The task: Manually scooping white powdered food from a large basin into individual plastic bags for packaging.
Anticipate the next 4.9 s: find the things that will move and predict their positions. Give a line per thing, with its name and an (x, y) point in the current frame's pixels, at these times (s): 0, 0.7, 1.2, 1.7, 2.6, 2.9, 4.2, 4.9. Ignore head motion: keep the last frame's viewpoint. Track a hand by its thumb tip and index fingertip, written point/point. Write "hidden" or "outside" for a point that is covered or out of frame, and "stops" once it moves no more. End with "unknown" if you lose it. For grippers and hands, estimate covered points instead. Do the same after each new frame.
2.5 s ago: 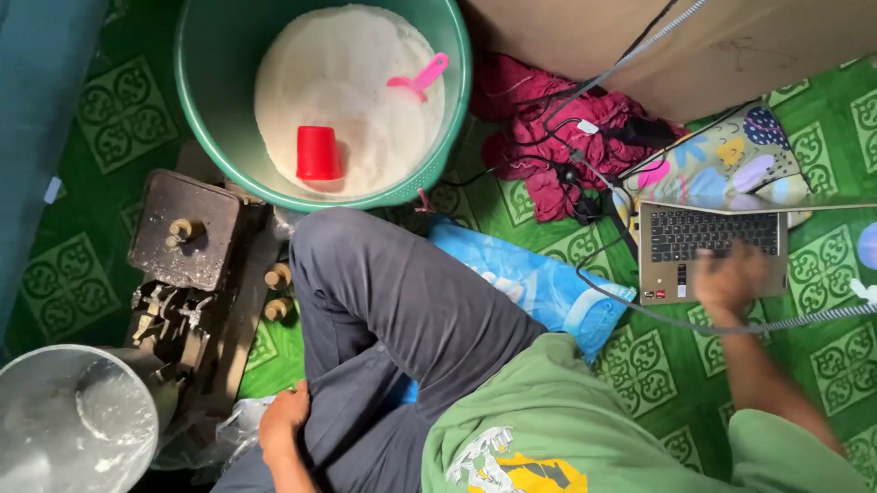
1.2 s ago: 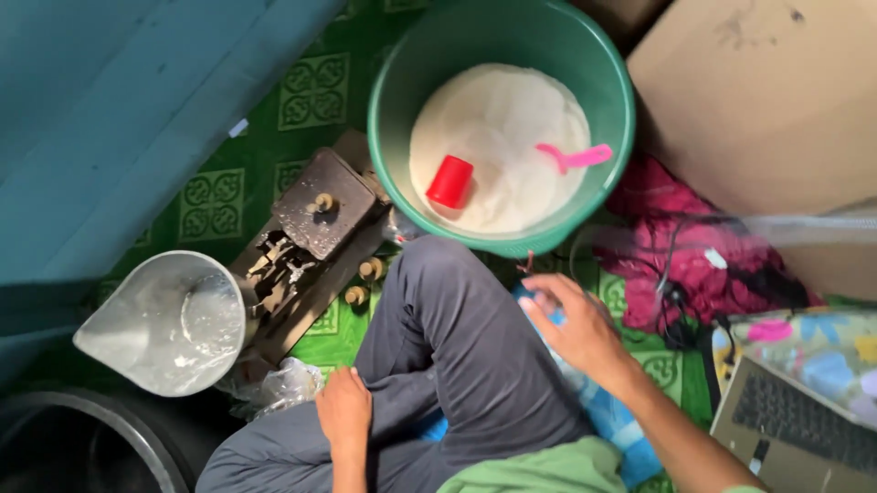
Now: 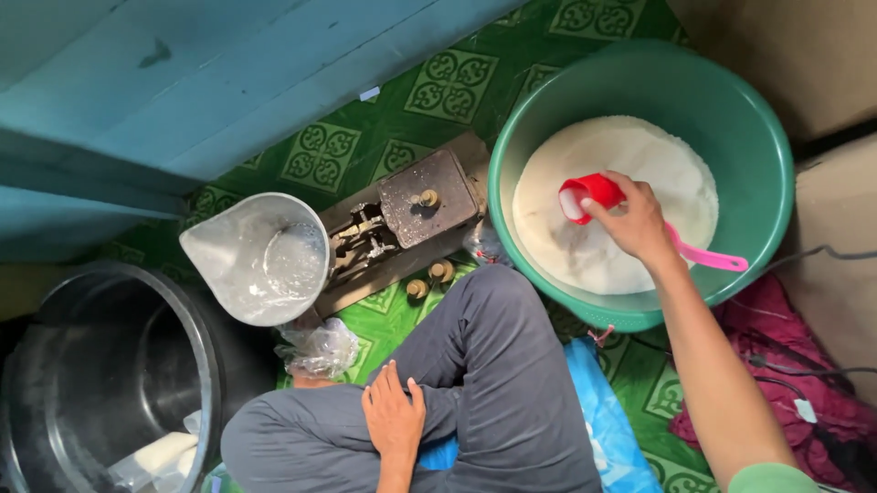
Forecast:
red plastic cup: (591, 196) (568, 178) (413, 236) (338, 311) (498, 244) (591, 216) (488, 298) (488, 298)
left hand: (410, 383)/(390, 363) (427, 387)/(397, 362) (423, 404)/(399, 379) (416, 409)/(395, 386) (415, 396)/(402, 373) (418, 390)/(406, 368) (424, 398)/(407, 376) outside
right hand: (589, 207)/(606, 174) (576, 191)/(581, 151) (401, 255)/(399, 216) (318, 334)/(316, 297) (495, 256)/(509, 223) (568, 237)/(602, 200) (406, 385)/(396, 359) (394, 403)/(393, 390)

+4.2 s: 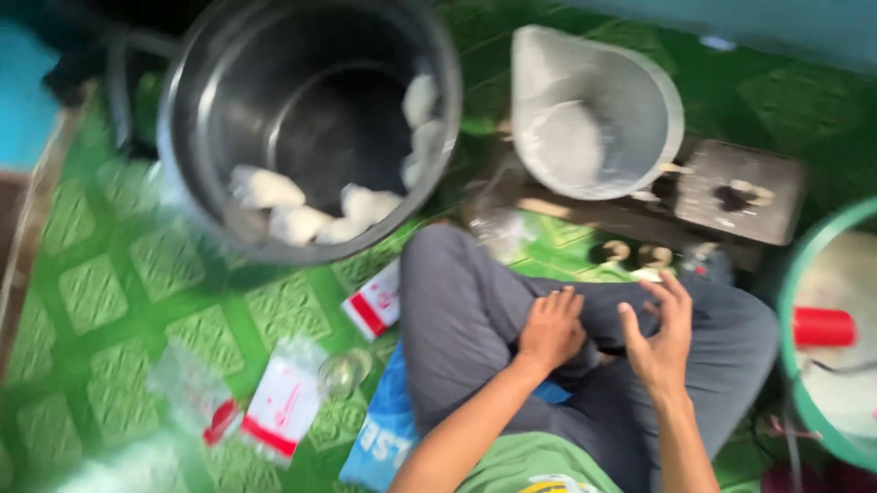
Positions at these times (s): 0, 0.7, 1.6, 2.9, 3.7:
red and white pack of plastic bags: (374, 304) (374, 304) (403, 290) (507, 355) (570, 288)
left hand: (573, 323)/(577, 294) (448, 325)/(453, 324) (405, 287)/(395, 260) (514, 330)/(477, 307) (588, 292)/(538, 264)
right hand: (624, 311)/(643, 286) (543, 303)/(544, 292) (544, 302)/(542, 293) (555, 306)/(557, 288) (637, 285)/(637, 279)

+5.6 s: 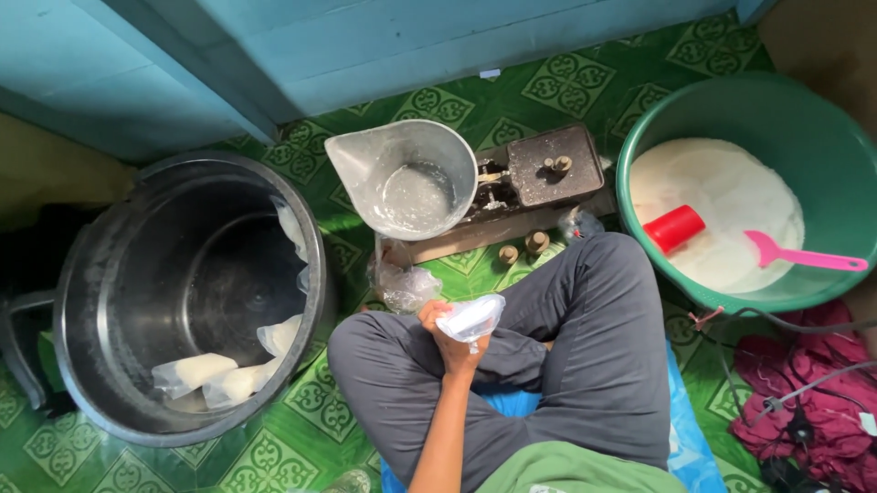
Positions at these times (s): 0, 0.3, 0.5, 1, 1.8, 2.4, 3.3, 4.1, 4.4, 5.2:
red and white pack of plastic bags: (470, 319) (472, 318) (471, 319) (465, 317) (467, 318) (474, 318) (455, 327) (453, 326) (455, 323) (482, 315)
left hand: (489, 312)/(447, 311) (492, 312)/(449, 311) (492, 311)/(449, 311) (492, 309)/(447, 307) (492, 309)/(455, 308) (471, 308)/(420, 315) (471, 326)/(419, 316) (473, 315)/(426, 317) (476, 314)/(426, 314) (485, 324)/(450, 306)

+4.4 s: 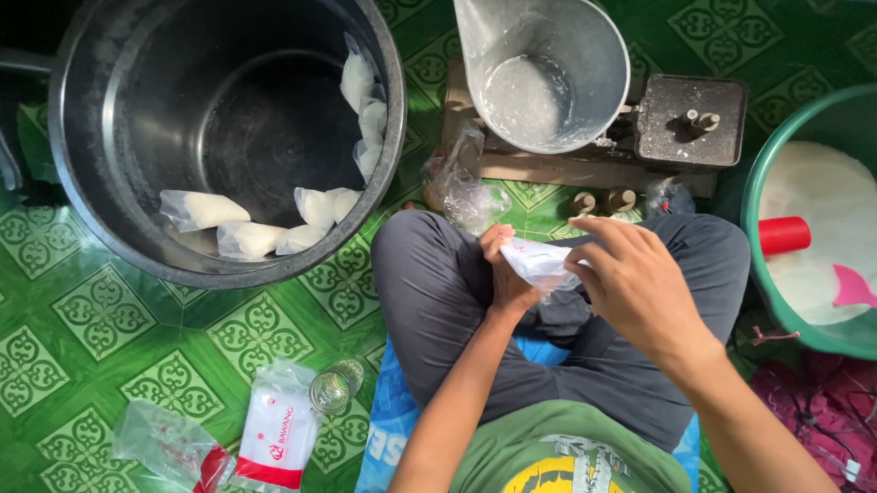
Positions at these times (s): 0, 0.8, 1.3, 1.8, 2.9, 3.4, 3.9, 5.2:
red and white pack of plastic bags: (540, 263) (573, 265) (543, 272) (524, 259) (536, 236) (541, 227) (566, 245) (541, 244)
clear plastic bag: hidden (721, 230) (646, 275) (571, 289) (400, 264) (403, 268) (392, 300) (556, 290)
left hand: (566, 261)/(512, 242) (567, 275)/(545, 243) (534, 304)/(546, 285) (541, 304)/(547, 280) unknown
right hand: (572, 265)/(579, 260) (829, 225)/(833, 202) (718, 276)/(716, 260) (598, 282)/(602, 247) (399, 248)/(393, 203) (402, 260)/(395, 220) (390, 303)/(381, 267) (586, 276)/(577, 263)

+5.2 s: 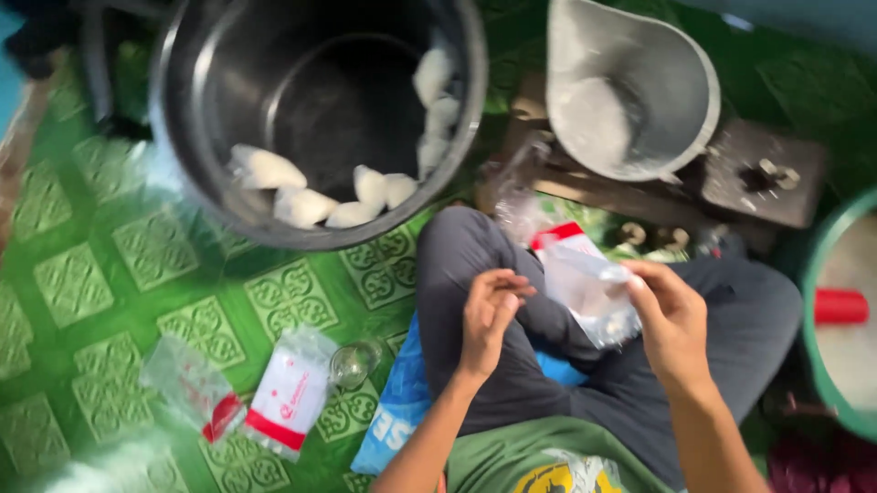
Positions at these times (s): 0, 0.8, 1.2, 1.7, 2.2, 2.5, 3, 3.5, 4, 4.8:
clear plastic bag: (592, 290) (640, 277) (680, 341) (657, 306) (642, 315) (630, 310) (638, 305) (645, 299) (677, 278) (683, 265)
left hand: (516, 299)/(514, 275) (600, 301)/(587, 263) (652, 380)/(684, 331) (673, 324)/(653, 263) (661, 319)/(636, 273) (663, 322)/(638, 269) (658, 311)/(627, 251) (642, 291)/(627, 262) (636, 275)/(607, 244) (631, 271)/(589, 221)
right hand: (627, 282)/(619, 268) (720, 278)/(723, 258) (687, 294)/(686, 278) (669, 289)/(670, 286) (664, 302)/(662, 287) (664, 305)/(620, 280) (652, 301)/(641, 293) (654, 289)/(642, 282) (682, 275)/(685, 271) (694, 273)/(740, 252)

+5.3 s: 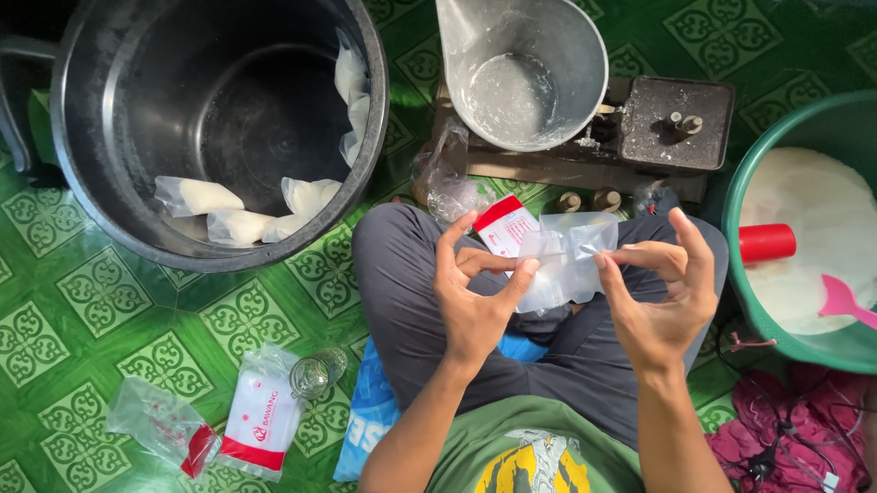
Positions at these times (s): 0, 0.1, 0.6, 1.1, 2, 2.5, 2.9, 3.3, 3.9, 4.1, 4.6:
clear plastic bag: (581, 252) (580, 251) (586, 256) (590, 253) (608, 235) (630, 221) (634, 222) (638, 227) stops
clear plastic bag: (543, 274) (543, 273) (522, 271) (502, 253) (469, 238) (452, 232) (450, 235) (454, 239) stops
left hand: (537, 266)/(478, 216) (535, 266)/(477, 216) (497, 265)/(454, 219) (460, 241)/(456, 215) (484, 242)/(459, 214) (416, 250)/(423, 212) (405, 264)/(400, 213) (385, 270)/(387, 218) (379, 273)/(383, 219) stops
right hand: (600, 257)/(677, 209) (600, 256)/(678, 209) (628, 252)/(687, 208) (631, 243)/(656, 208) (630, 238)/(668, 204) (704, 234)/(694, 197) (712, 236)/(707, 198) (728, 241)/(713, 202) stops

